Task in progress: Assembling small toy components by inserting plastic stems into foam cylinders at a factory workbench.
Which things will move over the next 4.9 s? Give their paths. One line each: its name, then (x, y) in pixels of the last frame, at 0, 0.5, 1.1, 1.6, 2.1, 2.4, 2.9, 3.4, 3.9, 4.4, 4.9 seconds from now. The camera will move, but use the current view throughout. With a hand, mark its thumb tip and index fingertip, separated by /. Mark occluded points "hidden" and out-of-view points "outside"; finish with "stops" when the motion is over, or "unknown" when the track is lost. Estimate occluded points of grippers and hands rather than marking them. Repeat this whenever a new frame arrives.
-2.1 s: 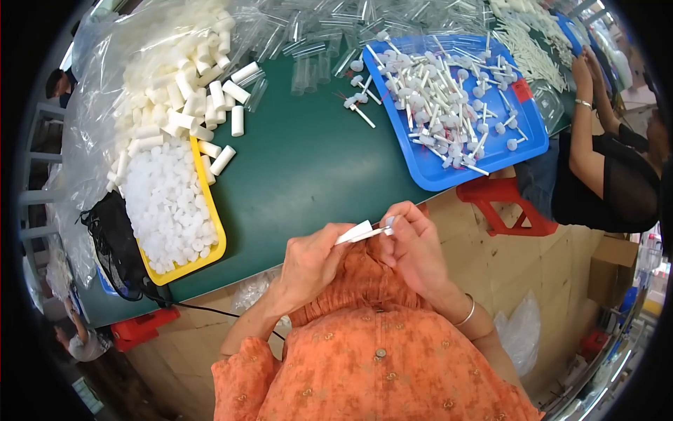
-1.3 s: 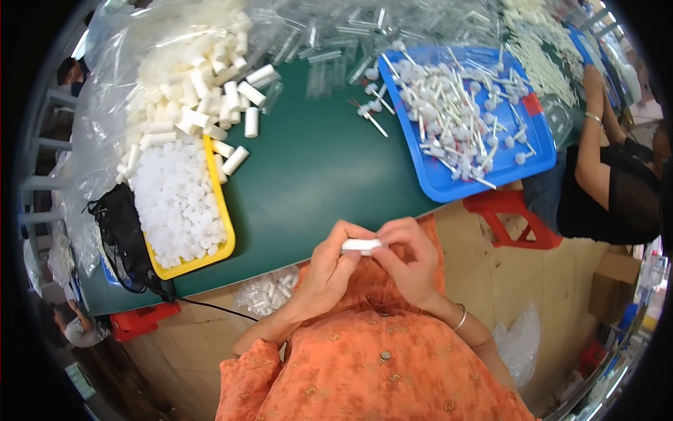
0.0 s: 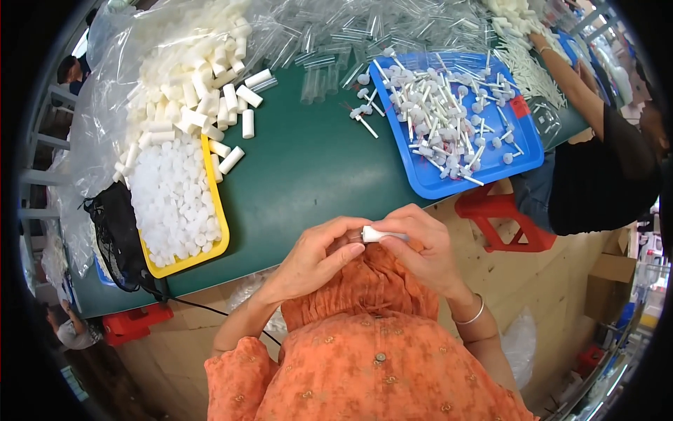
white foam cylinder: (375, 235) (364, 245) (362, 271) (368, 250) (370, 249) (374, 253) (361, 275) (368, 269) (297, 299) hidden hidden
white stem with round cap: hidden (385, 240) (369, 269) (365, 236) (367, 234) (368, 239) (359, 255) (369, 249) (304, 291) hidden hidden
clear plastic tube: (352, 237) (360, 247) (362, 275) (369, 253) (371, 250) (375, 253) (362, 278) (368, 271) (295, 299) hidden hidden
white foam cylinder: (248, 124) (248, 124) (248, 124) (248, 124) (248, 124) (248, 124) (248, 124) (248, 124) (248, 124) (248, 124) (345, 199)
white stem with round cap: (364, 122) (364, 122) (364, 122) (364, 122) (364, 122) (364, 122) (364, 122) (364, 122) (364, 122) (352, 162) (401, 202)
left hand: (360, 247)/(368, 225) (345, 260)/(352, 247) (358, 271)/(357, 269) (373, 243)/(376, 241) (359, 236)/(376, 231) (361, 236)/(377, 233) (351, 257)/(365, 253) (366, 260)/(379, 256) (300, 297)/(308, 284) (244, 161)/(237, 163) (339, 210)/(330, 196)
right hand: (386, 240)/(379, 226) (397, 248)/(391, 225) (373, 275)/(372, 267) (375, 249)/(358, 253) (379, 238)/(365, 253) (379, 241)/(369, 259) (368, 295)/(370, 250) (370, 283)/(376, 245) (374, 171)/(374, 152) (355, 161)/(356, 152) (414, 201)/(405, 191)

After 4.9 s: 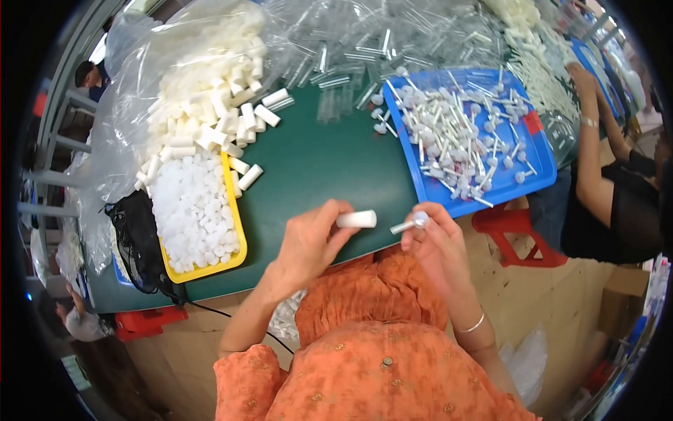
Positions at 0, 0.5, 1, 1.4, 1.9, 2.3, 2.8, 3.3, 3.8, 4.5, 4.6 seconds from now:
white foam cylinder: (357, 219) (363, 244) (358, 247) (352, 242) (373, 252) (385, 241) (364, 253) (368, 285) (385, 268) (389, 265) (390, 265)
white stem with round cap: (411, 223) (376, 235) (375, 243) (385, 244) (398, 244) (408, 245) (385, 251) (375, 284) (385, 255) stops
clear plastic tube: hidden hidden hidden hidden hidden (362, 245) (359, 252) (366, 286) (385, 270) (389, 266) (389, 266)
left hand: (352, 228)/(344, 215) (354, 256)/(354, 238) (356, 257)/(358, 233) (359, 248)/(361, 223) (334, 113)/(318, 105) (363, 253)/(374, 231) (352, 264)/(357, 250) (366, 287)/(368, 281) (382, 259)/(389, 260) (377, 251)/(391, 248) (377, 252)/(392, 250)
right hand: (424, 222)/(415, 212) (396, 233)/(385, 226) (381, 251)/(382, 236) (369, 249)/(368, 239) (381, 260)/(382, 249) (394, 248)/(387, 233) (380, 258)/(377, 242) (379, 287)/(380, 280) (391, 268)/(377, 263) (397, 253)/(384, 269) (397, 255)/(383, 270)

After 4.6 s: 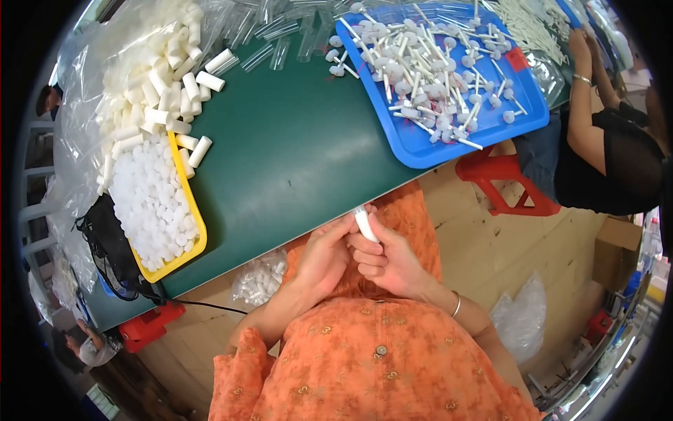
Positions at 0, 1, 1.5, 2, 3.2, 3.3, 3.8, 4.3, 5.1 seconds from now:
white foam cylinder: (366, 226) (361, 255) hidden hidden hidden hidden hidden hidden hidden
white stem with round cap: (360, 212) (359, 233) hidden hidden hidden hidden hidden hidden hidden
clear plastic tube: (366, 227) (361, 257) hidden hidden hidden hidden hidden hidden hidden
white foam cylinder: (200, 151) (200, 151) (200, 151) (205, 152) (320, 205) (317, 209) (316, 196) (364, 169) (335, 213)
white stem with round cap: (338, 71) (338, 71) (336, 103) (334, 152) (341, 207) (339, 212) (364, 196) (394, 176) (361, 204)
clear plastic tube: (258, 57) (258, 57) (258, 57) (258, 57) (258, 57) (258, 57) (259, 57) (318, 171) (334, 212)
left hand: (349, 212)/(367, 208) (357, 250)/(368, 240) (261, 302)/(252, 281) (203, 162)/(199, 157) (318, 217)/(319, 191) (314, 217)/(323, 199) (253, 69)/(253, 57) (304, 181)/(316, 158) (322, 228)/(330, 207)
right hand: (373, 213)/(359, 232) (362, 268)/(362, 229) (348, 81)/(327, 72) (357, 162)/(340, 134) (348, 220)/(349, 196) (346, 225)/(344, 204) (333, 205)/(331, 193) (376, 181)/(365, 158) (358, 219)/(351, 197)

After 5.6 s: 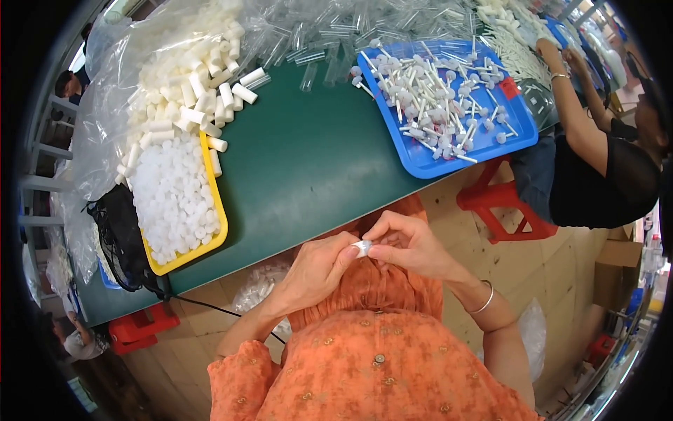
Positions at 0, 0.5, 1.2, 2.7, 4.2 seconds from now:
white foam cylinder: (359, 249) (370, 237) (375, 236) (368, 240) (322, 273)
white stem with round cap: (366, 246) (370, 221) (367, 220) (363, 222) (323, 257)
clear plastic tube: (356, 250) (370, 239) (375, 237) (368, 242) (322, 274)
left hand: (356, 250)/(359, 247) (363, 229)/(372, 227) (361, 223)/(376, 223) (356, 227)/(371, 227) (314, 266)/(336, 262)
right hand: (373, 251)/(367, 242) (376, 241)/(369, 235) (382, 220)/(370, 237) (375, 236)/(362, 250) (359, 280)/(357, 222)

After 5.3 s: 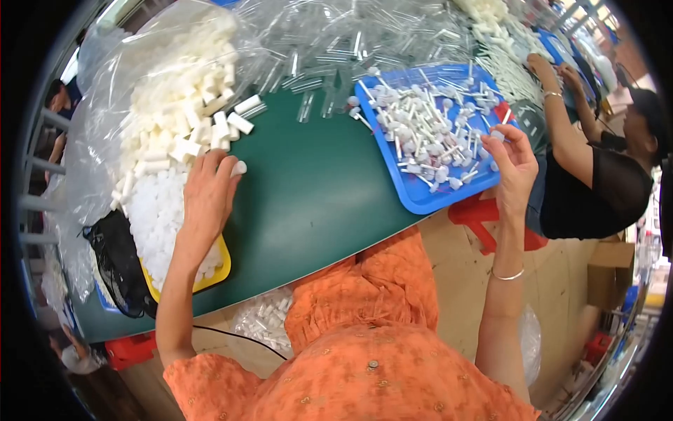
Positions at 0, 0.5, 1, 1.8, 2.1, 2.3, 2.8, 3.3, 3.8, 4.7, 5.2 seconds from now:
white foam cylinder: (238, 168) (323, 219) (340, 234) (339, 242) (340, 241) (330, 240) (335, 219) (368, 228) (355, 257) (358, 298) (368, 270)
white stem with round cap: (501, 128) (367, 206) (361, 227) (359, 242) (361, 242) (349, 241) (369, 236) (392, 231) (379, 251) (361, 280) (366, 254)
clear plastic tube: (305, 106) (305, 106) (305, 106) (305, 106) (305, 106) (305, 106) (309, 104) (348, 237) (344, 257) (356, 297) (367, 272)
left hand: (231, 174)/(231, 166) (320, 228)/(322, 214) (330, 243)/(332, 233) (334, 250)/(336, 234) (337, 253)/(342, 241) (327, 246)/(336, 238) (308, 116)/(303, 116) (342, 250)/(352, 220) (346, 266)/(351, 243) (357, 287)/(360, 291) (356, 256)/(370, 257)
right hand: (492, 142)/(492, 130) (381, 219)/(373, 200) (371, 228)/(362, 215) (360, 251)/(359, 230) (360, 252)/(360, 235) (354, 250)/(353, 240) (349, 226)/(351, 222) (380, 236)/(372, 216) (376, 255)/(365, 247) (367, 293)/(365, 281) (373, 264)/(359, 277)

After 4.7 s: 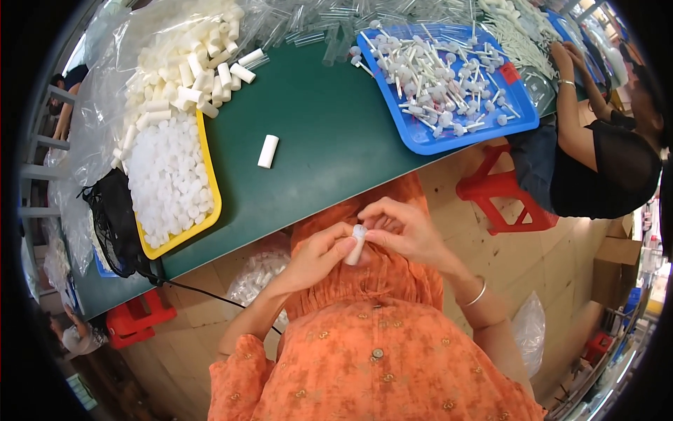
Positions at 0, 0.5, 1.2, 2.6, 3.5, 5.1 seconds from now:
white foam cylinder: (354, 247) (367, 222) (374, 218) (320, 247) hidden hidden
white stem with round cap: (360, 230) (366, 205) (369, 201) (319, 227) hidden hidden
clear plastic tube: (353, 249) (367, 219) (373, 214) (313, 247) hidden hidden
white foam cylinder: (268, 151) (268, 151) (268, 151) (268, 151) (293, 157) (327, 176)
white stem with round cap: (361, 64) (361, 64) (361, 64) (361, 64) (357, 168) (344, 184)
left hand: (355, 239)/(359, 246) (356, 206)/(371, 210) (356, 204)/(371, 205) (308, 234)/(329, 235) (289, 173)/(283, 158) (321, 179)/(335, 170)
right hand: (365, 246)/(364, 232) (373, 215)/(357, 228) (379, 207)/(363, 227) (332, 267)/(317, 219) (360, 158)/(371, 158) (348, 196)/(346, 178)

